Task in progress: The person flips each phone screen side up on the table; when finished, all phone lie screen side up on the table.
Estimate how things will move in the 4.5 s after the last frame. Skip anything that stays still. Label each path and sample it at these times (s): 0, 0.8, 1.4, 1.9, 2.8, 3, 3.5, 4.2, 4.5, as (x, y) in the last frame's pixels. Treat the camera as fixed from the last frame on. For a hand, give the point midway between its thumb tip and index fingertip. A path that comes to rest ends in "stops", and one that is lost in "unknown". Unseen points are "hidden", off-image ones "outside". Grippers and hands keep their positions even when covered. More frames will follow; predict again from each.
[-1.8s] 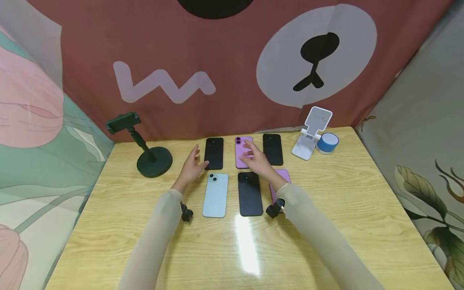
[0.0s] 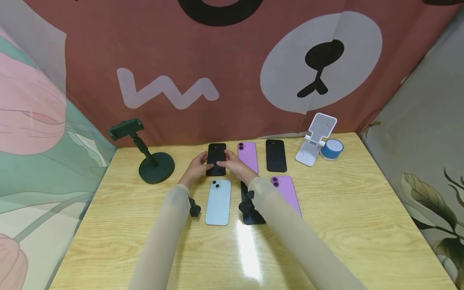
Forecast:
black phone: (216, 160) (216, 156) (217, 153) (218, 153) (217, 151) stops
left hand: (212, 157) (210, 154) (211, 152) (211, 151) (207, 146) (209, 144) (214, 149) stops
right hand: (223, 155) (223, 155) (226, 152) (227, 152) (216, 152) (215, 149) (215, 145) (218, 146) (220, 147)

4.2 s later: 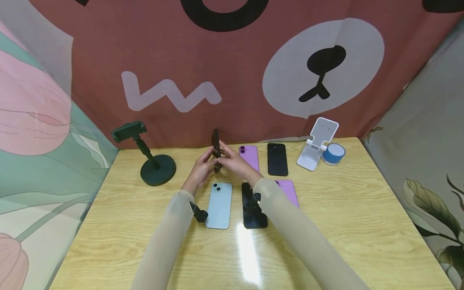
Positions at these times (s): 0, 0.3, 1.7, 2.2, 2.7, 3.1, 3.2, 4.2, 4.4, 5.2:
black phone: (216, 150) (216, 151) (220, 154) (220, 159) stops
left hand: (217, 152) (215, 153) (212, 153) (211, 156) (212, 159) (213, 159) (214, 159) stops
right hand: (220, 149) (222, 149) (227, 154) (229, 157) stops

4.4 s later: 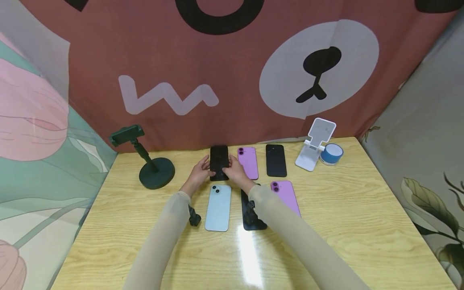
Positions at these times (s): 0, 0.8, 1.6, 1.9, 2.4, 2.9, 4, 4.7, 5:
left hand: (213, 164) (213, 164) (214, 162) (214, 160) (224, 157) (235, 155) (242, 161) (244, 162) (246, 162)
right hand: (228, 161) (227, 160) (226, 161) (228, 160) (238, 157) (252, 154) (253, 158) stops

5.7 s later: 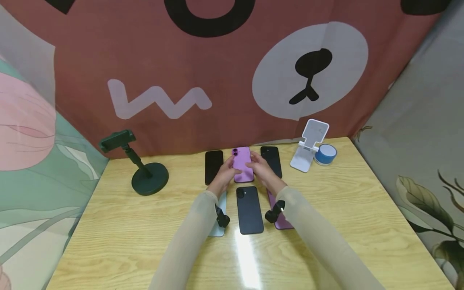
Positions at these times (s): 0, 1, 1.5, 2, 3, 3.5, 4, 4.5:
purple phone: (243, 164) (244, 158) (244, 158) (244, 160) (242, 154) stops

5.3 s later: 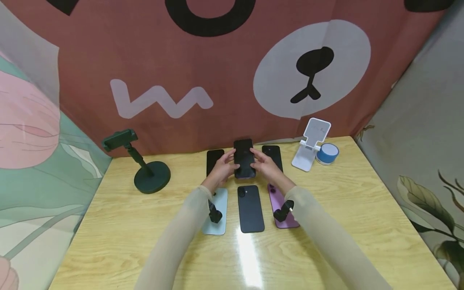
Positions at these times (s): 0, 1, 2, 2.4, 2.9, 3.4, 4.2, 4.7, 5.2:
left hand: (240, 157) (241, 157) (242, 158) (242, 157) (242, 157) (241, 156) (252, 154) (263, 155) (270, 158)
right hand: (253, 156) (252, 156) (249, 157) (249, 157) (249, 157) (249, 157) (261, 155) (274, 153) (279, 154)

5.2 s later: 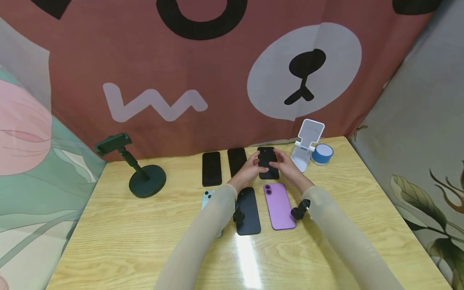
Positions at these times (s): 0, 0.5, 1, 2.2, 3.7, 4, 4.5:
black phone: (268, 163) (268, 163) (269, 162) (269, 157) (268, 156) stops

